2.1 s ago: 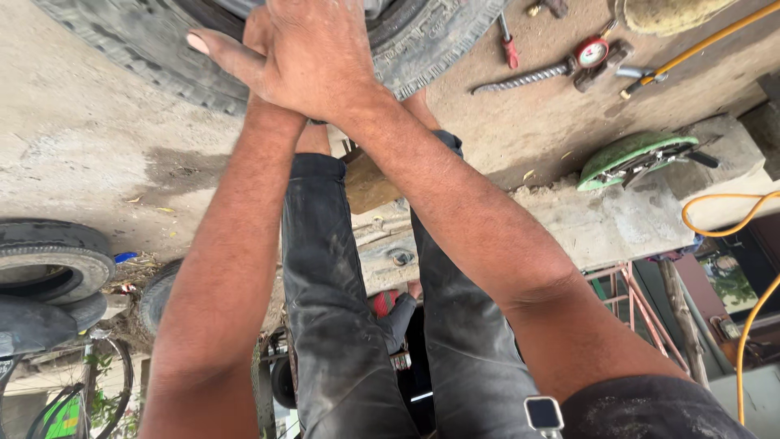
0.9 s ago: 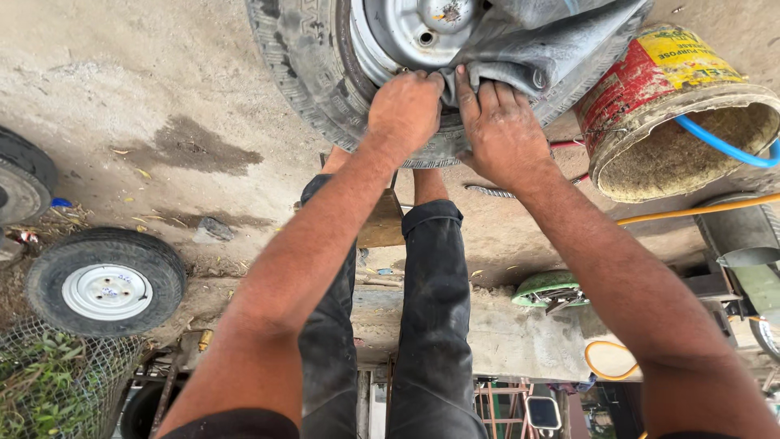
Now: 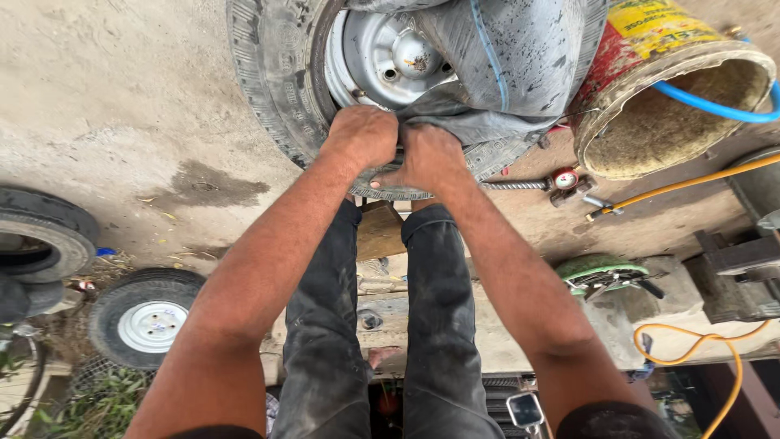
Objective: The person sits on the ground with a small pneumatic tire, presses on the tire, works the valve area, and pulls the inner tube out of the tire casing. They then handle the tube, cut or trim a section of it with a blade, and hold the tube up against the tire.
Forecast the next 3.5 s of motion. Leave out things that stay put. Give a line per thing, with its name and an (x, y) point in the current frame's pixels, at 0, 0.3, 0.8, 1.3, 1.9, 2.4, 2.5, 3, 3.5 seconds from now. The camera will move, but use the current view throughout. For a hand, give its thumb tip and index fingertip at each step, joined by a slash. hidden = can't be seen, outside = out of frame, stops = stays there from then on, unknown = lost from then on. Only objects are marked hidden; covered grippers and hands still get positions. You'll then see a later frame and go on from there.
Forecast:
grey inner tube with blue stripe: (506, 67) (502, 69) (486, 94) (456, 122) (461, 98) (445, 80) (444, 89) (471, 90) (449, 78)
left hand: (385, 144)/(380, 142) (379, 144)/(376, 134) (375, 167)/(362, 149) (330, 118)/(331, 89) (370, 129)/(358, 105) (362, 150)/(358, 116) (365, 150)/(364, 122) (361, 122)/(358, 106) (362, 154)/(356, 133)
right hand: (377, 189)/(403, 142) (378, 193)/(398, 156) (371, 194)/(398, 150) (302, 132)/(334, 107) (378, 161)/(414, 109) (372, 189)/(394, 144) (372, 191)/(395, 143) (363, 180)/(388, 87) (362, 170)/(381, 136)

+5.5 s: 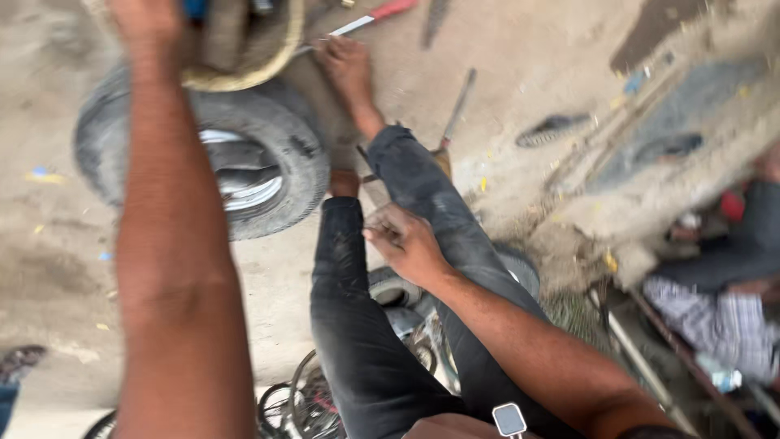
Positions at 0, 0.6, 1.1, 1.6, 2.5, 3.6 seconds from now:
orange-handled scissors: hidden (177, 42) (251, 146) (339, 269) (337, 391) (409, 396)
left hand: outside outside/(164, 1) (351, 213)/(343, 208) (389, 288)/(367, 272) (360, 392)/(348, 378) (421, 404)/(414, 396)
right hand: (370, 237)/(374, 230) (335, 243)/(345, 236) (405, 189)/(408, 179) (350, 271)/(362, 252) (339, 410)/(316, 427) (419, 405)/(408, 400)

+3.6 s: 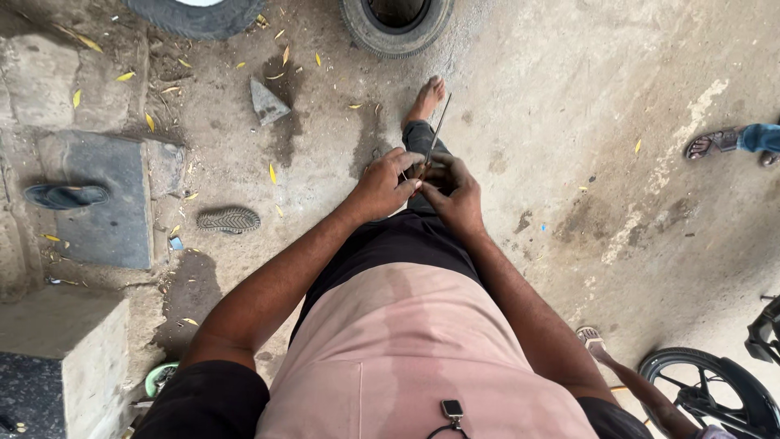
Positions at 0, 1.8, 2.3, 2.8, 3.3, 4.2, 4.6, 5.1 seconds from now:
orange-handled scissors: (429, 156) (405, 83) outside outside outside outside outside outside
right hand: (420, 183)/(433, 156) (383, 99)/(394, 99) outside outside outside outside outside outside

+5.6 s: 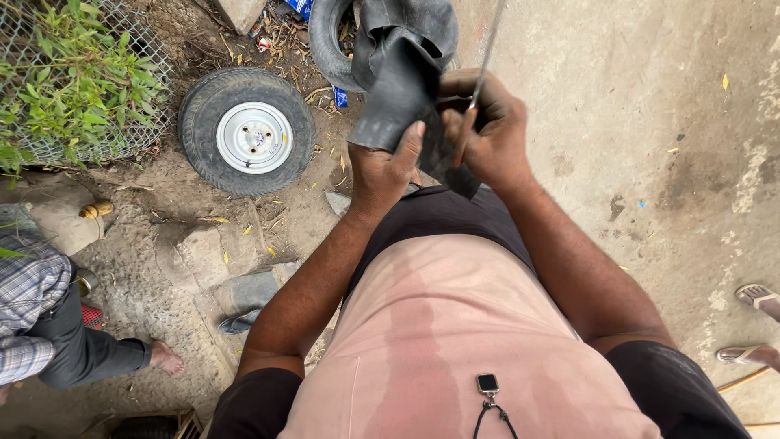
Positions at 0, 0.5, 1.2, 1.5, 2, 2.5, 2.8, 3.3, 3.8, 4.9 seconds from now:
orange-handled scissors: (473, 105) (476, 100) (464, 112) (468, 108) (474, 87) (456, 125) (441, 141) (489, 132) (463, 161) (506, 180)
small pointed black rubber scrap: (408, 100) (424, 105) (424, 111) (422, 118) (430, 134) (387, 124) (404, 138) (450, 163) hidden hidden
large black inner tube section: (408, 22) (408, 22) (408, 22) (408, 22) (408, 22) (408, 22) (408, 22) (408, 22) (408, 22) (415, 58)
left hand: (417, 129)/(417, 126) (433, 140)/(430, 135) (410, 143)/(412, 140) (423, 152)/(418, 147) (417, 170)/(409, 174) (388, 161)/(393, 159) (409, 178)/(410, 180) (426, 191)/(418, 193) (351, 99)/(350, 98) (415, 67)/(414, 73)
right hand: (447, 102)/(449, 86) (457, 100)/(455, 99) (438, 116)/(444, 108) (449, 111)/(445, 106) (452, 102)/(459, 95) (427, 132)/(433, 129) (429, 148)/(434, 147) (474, 134)/(470, 140) (450, 161)/(448, 177) (496, 177)/(487, 189)

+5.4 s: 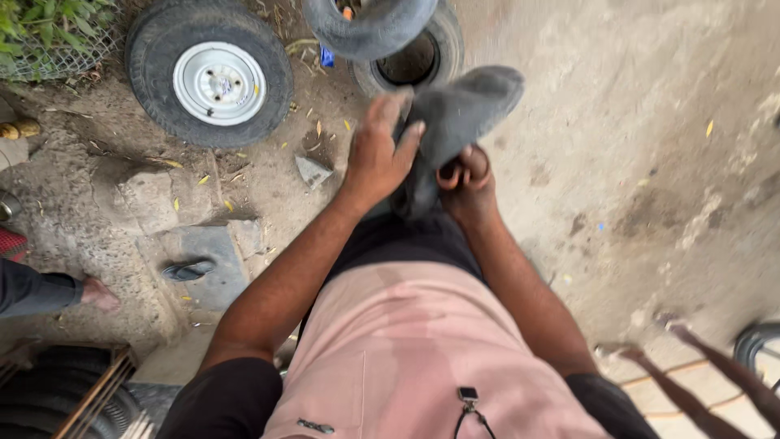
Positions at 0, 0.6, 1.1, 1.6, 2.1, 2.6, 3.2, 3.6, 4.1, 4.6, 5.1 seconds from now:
orange-handled scissors: (463, 171) (454, 212) (447, 222) (491, 298) (482, 302) (475, 304) (475, 308) (472, 309) (434, 296) (414, 271) (401, 249)
large black inner tube section: (451, 119) outside outside outside outside outside outside outside outside outside outside
left hand: (421, 127)/(410, 99) (383, 130)/(385, 137) (367, 168)/(383, 139) (459, 267)/(467, 237) (459, 267)/(476, 245) (460, 284)/(461, 270) (460, 296)/(454, 274) (459, 308)/(455, 285) (418, 282)/(420, 267) (403, 259)/(410, 246) (391, 231)/(391, 223)
right hand: (471, 149)/(450, 148) (438, 212)/(427, 201) (425, 251)/(426, 214) (474, 326)/(467, 267) (465, 323)/(471, 296) (458, 326)/(468, 296) (451, 328)/(468, 296) (443, 326)/(465, 298) (402, 312)/(423, 278) (390, 282)/(415, 260) (371, 273)/(397, 246)

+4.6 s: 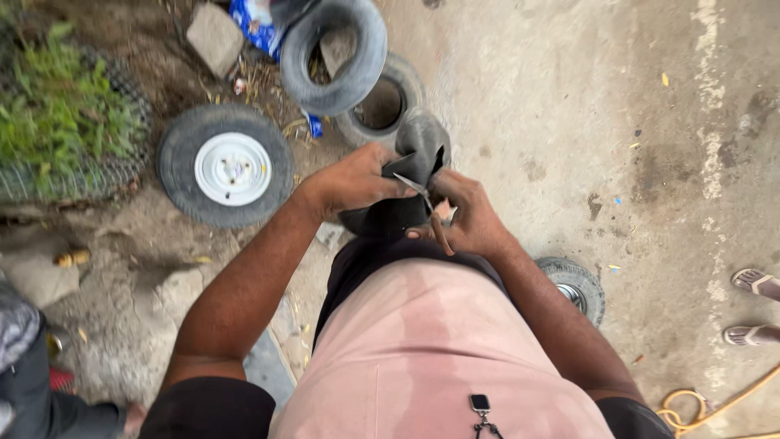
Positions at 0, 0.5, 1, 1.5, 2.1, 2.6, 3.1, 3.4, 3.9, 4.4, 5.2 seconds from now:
orange-handled scissors: (430, 210) (412, 192) (410, 193) (403, 188) (399, 191) (423, 128) (550, 78) (466, 128) (461, 101) (463, 104) (421, 177)
large black inner tube section: (405, 177) (392, 160) (390, 157) (376, 168) (364, 152) (363, 119) (452, 76) (437, 105) (391, 112) (385, 123) (381, 125)
left hand: (413, 191)/(417, 182) (396, 174)/(395, 172) (391, 169)/(389, 171) (388, 175)/(388, 180) (367, 179)/(370, 179) (316, 102)/(335, 91) (374, 125)/(380, 110) (386, 119)/(364, 118) (370, 129)/(366, 120) (386, 125)/(377, 105) (360, 143)/(361, 129)
right hand: (411, 228)/(428, 201) (390, 221)/(407, 194) (390, 216)/(407, 194) (381, 216)/(400, 190) (376, 212)/(380, 176) (387, 148)/(393, 129) (512, 87)/(500, 55) (466, 134)/(435, 94) (434, 100)/(441, 92) (431, 118)/(438, 98) (402, 210)/(404, 173)

